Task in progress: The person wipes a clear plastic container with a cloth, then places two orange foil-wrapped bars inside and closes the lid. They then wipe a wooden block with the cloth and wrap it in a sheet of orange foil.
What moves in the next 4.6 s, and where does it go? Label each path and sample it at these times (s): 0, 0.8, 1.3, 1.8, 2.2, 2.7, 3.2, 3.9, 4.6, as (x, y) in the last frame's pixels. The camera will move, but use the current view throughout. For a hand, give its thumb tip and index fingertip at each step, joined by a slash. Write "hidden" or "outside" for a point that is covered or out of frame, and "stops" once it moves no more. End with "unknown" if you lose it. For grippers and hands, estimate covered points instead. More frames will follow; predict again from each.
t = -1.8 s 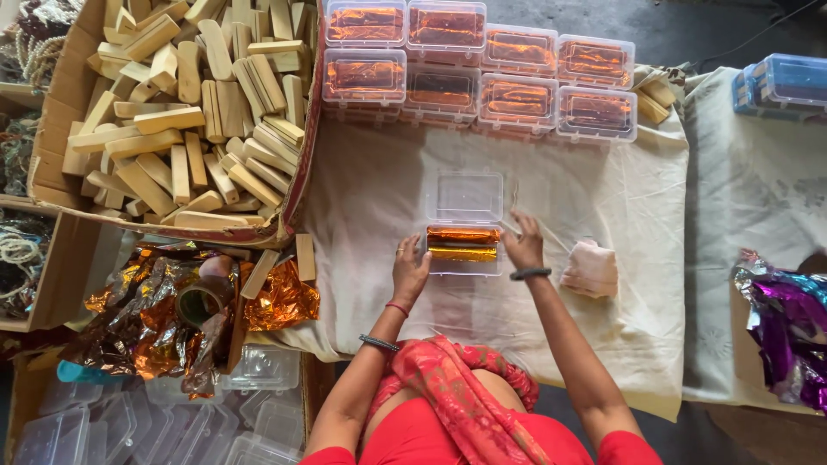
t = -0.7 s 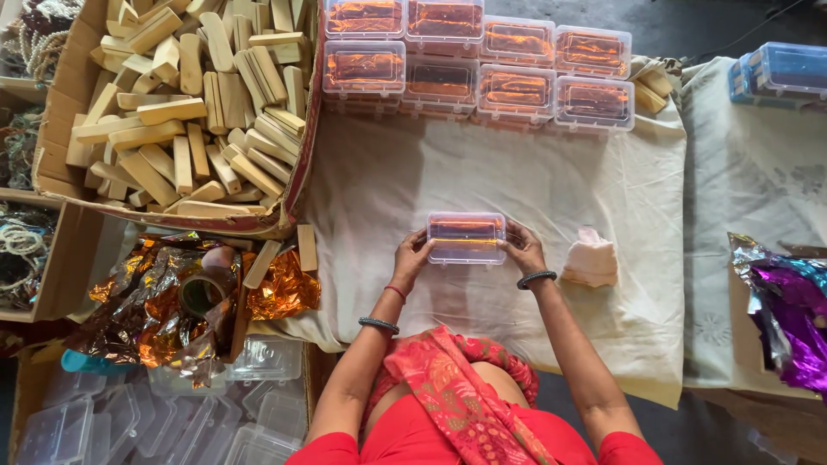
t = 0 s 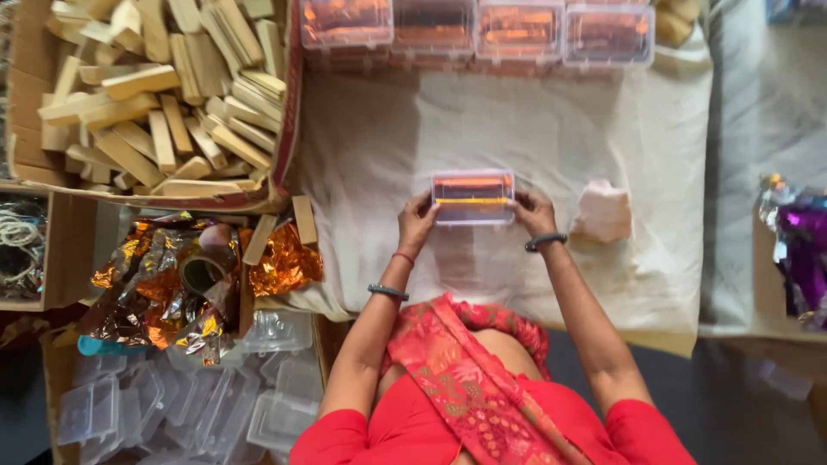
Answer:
clear plastic container with foil-wrapped bars: (473, 198) (479, 194) (479, 197) (475, 195) (472, 194) (467, 194) (469, 201) (478, 198) (427, 224)
left hand: (439, 204)/(431, 189) (452, 214)/(445, 187) (451, 225)/(447, 194) (449, 225)/(444, 191) (443, 223)/(439, 188) (439, 223)/(436, 188) (435, 226)/(435, 194) (434, 235)/(439, 196) (396, 252)/(401, 246)
right hand: (507, 200)/(509, 192) (510, 203)/(515, 199) (509, 206)/(515, 201) (511, 223)/(508, 211) (510, 218)/(506, 208) (495, 215)/(502, 203) (493, 220)/(502, 211) (507, 220)/(513, 206) (472, 230)/(469, 213)

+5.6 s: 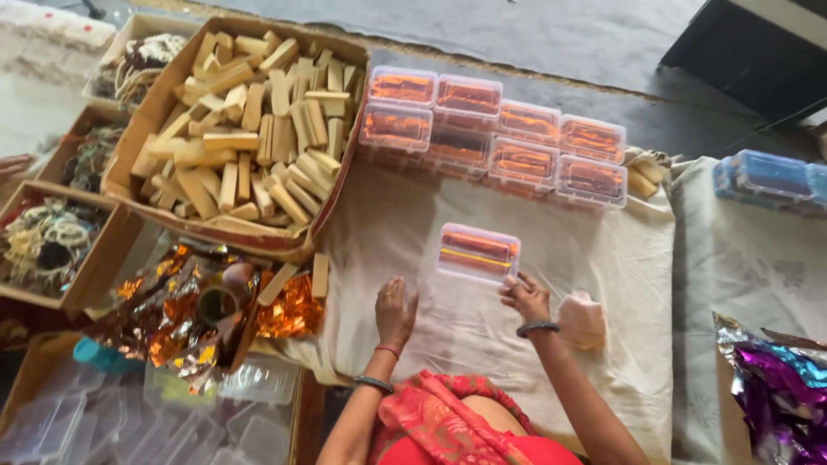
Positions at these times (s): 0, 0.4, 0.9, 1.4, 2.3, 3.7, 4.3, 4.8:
clear plastic container with foil-wrapped bars: (478, 253) (491, 168) (476, 141) (471, 136) (468, 125) (454, 133) stops
pale pink cloth: (583, 320) (583, 320) (583, 320) (583, 320) hidden (538, 305) (533, 304) (531, 302)
left hand: (416, 294)/(400, 279) (430, 302)/(414, 280) (433, 300)/(415, 277) (430, 300)/(414, 277) (432, 299)/(416, 276) (362, 231)/(361, 223) (292, 185)/(276, 191) (271, 166)/(267, 174)
right hand: (509, 279)/(512, 271) (521, 194)/(522, 190) (507, 158)/(509, 159) (501, 153)/(510, 152) (460, 157)/(461, 136) (521, 307)/(539, 290) (519, 312)/(531, 296) (520, 307)/(531, 292)

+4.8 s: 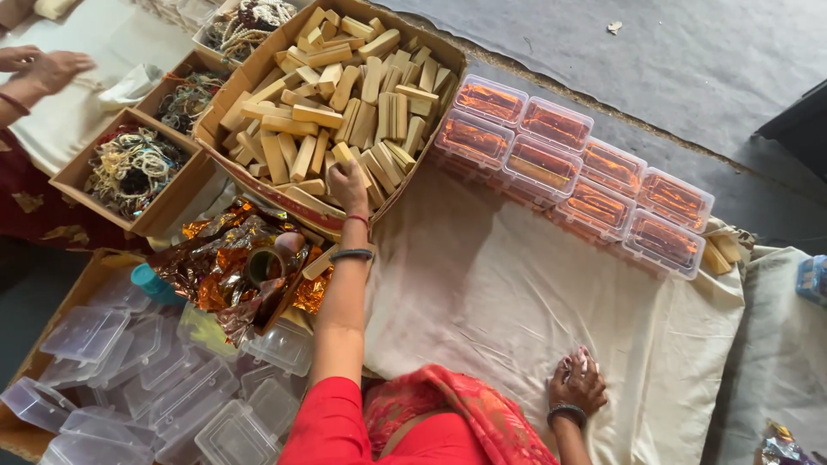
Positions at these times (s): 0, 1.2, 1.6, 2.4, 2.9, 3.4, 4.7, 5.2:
pale pink cloth: (578, 360) (581, 362) (583, 362) (588, 357) (535, 302) (510, 312) (500, 312) (544, 318)
wooden block: (346, 160) (402, 226) (507, 327) (490, 311) (496, 310) (507, 309) (505, 311) (500, 330)
wooden block: hidden (415, 203) (522, 310) (547, 297) stops
left hand: (352, 158)/(346, 163) (386, 195)/(383, 186) (497, 295)/(491, 284) (480, 321)/(478, 316) (497, 336)/(487, 312) (492, 329)/(492, 320) (489, 334)/(486, 324) (486, 325)/(483, 324)
right hand: (563, 361)/(579, 349) (564, 361)/(574, 353) (563, 361)/(575, 351) (571, 360)/(579, 348) (522, 310)/(526, 298) (499, 321)/(499, 313) (495, 321)/(494, 307) (538, 320)/(544, 311)

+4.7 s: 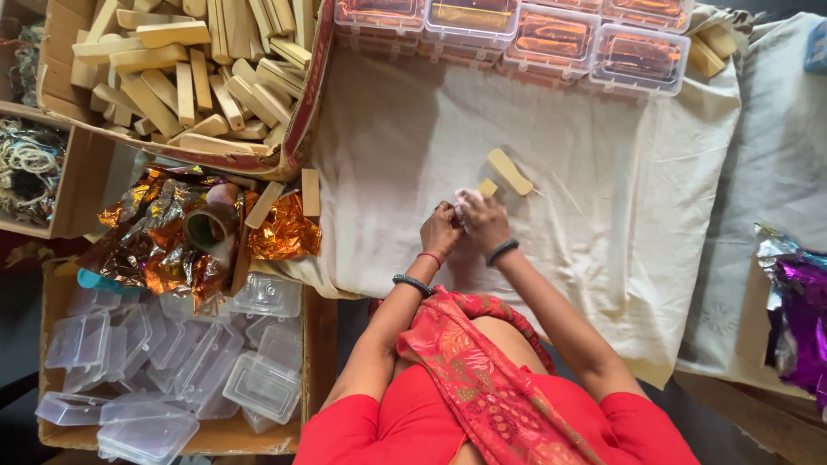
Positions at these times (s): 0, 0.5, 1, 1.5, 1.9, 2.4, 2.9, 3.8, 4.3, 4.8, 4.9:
pale pink cloth: (467, 203) (513, 194) (468, 214) (505, 210) (503, 213) (489, 197) (488, 193) (463, 215) (470, 209) (466, 212) (465, 215)
wooden block: (478, 195) (478, 216) (482, 216) (475, 218) (473, 223) (464, 211) (464, 211) (472, 199) (476, 196) (477, 199) (474, 203)
left hand: (467, 224)/(462, 214) (462, 216)/(460, 214) (458, 229)/(454, 220) (457, 232)/(455, 222) (463, 232)/(460, 216) (464, 220)/(458, 192) (461, 220)/(451, 185) (453, 212)/(461, 215) (454, 210)/(461, 211) (462, 224)/(461, 212) (459, 225)/(460, 214)
right hand: (468, 210)/(464, 196) (513, 195)/(517, 183) (468, 228)/(462, 213) (501, 222)/(501, 204) (496, 227)/(494, 210) (483, 203)/(489, 184) (478, 210)/(472, 194) (464, 227)/(458, 210) (473, 222)/(466, 203) (470, 219)/(469, 201) (465, 225)/(462, 206)

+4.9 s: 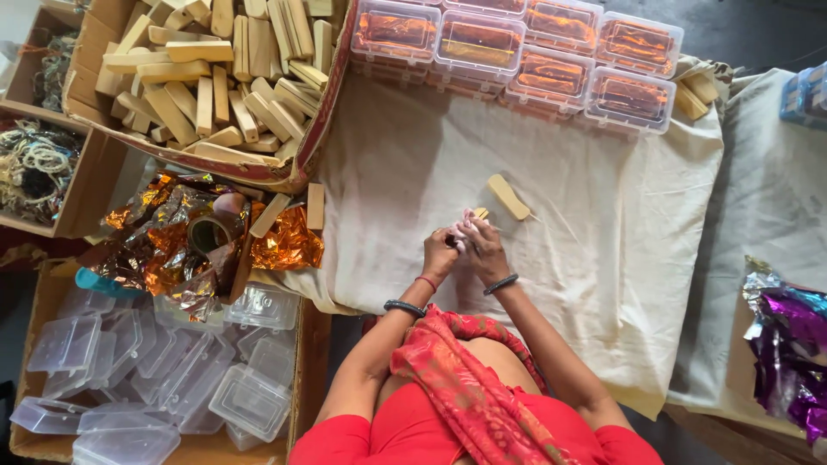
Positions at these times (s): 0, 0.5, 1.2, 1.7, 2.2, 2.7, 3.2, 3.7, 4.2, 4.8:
pale pink cloth: (465, 229) (486, 206) (481, 219) (497, 223) (500, 221) (506, 227) (502, 229) (491, 210) (471, 246) (484, 195)
wooden block: (474, 218) (458, 217) (468, 232) (474, 235) (477, 238) (487, 223) (477, 228) (481, 243) (465, 225) (476, 231)
left hand: (458, 240)/(460, 228) (464, 223)/(456, 211) (463, 244)/(462, 222) (473, 242)/(467, 216) (475, 251)/(468, 211) (482, 236)/(474, 209) (471, 215)/(480, 211) (475, 221)/(484, 236) (461, 217)/(465, 217) (459, 202)/(485, 210)
right hand: (465, 238)/(463, 220) (484, 215)/(481, 198) (478, 224)/(479, 210) (489, 230)/(492, 220) (491, 230)/(494, 215) (493, 241)/(498, 225) (490, 241)/(498, 226) (489, 206)/(490, 199) (469, 257)/(472, 238) (478, 203)/(483, 188)

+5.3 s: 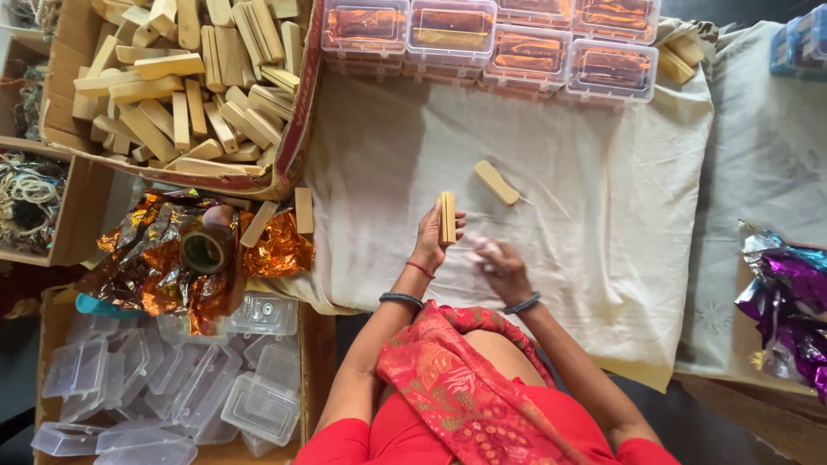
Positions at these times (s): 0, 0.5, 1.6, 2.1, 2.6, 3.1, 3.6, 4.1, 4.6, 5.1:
pale pink cloth: (477, 247) (576, 249) (568, 245) (490, 210) (485, 220) (499, 199) (476, 211) (466, 223) (474, 208) (488, 195)
wooden block: (447, 218) (402, 187) (387, 197) stops
wooden block: (496, 182) (496, 182) (497, 202) (484, 221) (492, 213) (479, 219) (471, 223) (482, 208) (482, 204) (469, 210)
left hand: (438, 201)/(453, 205) (411, 194)/(396, 183) (484, 224)/(475, 209) (479, 245)/(471, 231) (478, 244)/(470, 231) (474, 231)/(469, 215) (470, 234)/(471, 235) (454, 218)/(470, 225) (451, 214)/(467, 230) (452, 215)/(467, 232)
right hand: (477, 265)/(475, 250) (569, 256)/(574, 243) (558, 258)/(561, 235) (495, 221)/(486, 203) (491, 227)/(481, 213) (498, 208)/(496, 193) (479, 224)/(474, 205) (473, 236)/(465, 219) (475, 227)/(468, 206) (487, 208)/(483, 189)

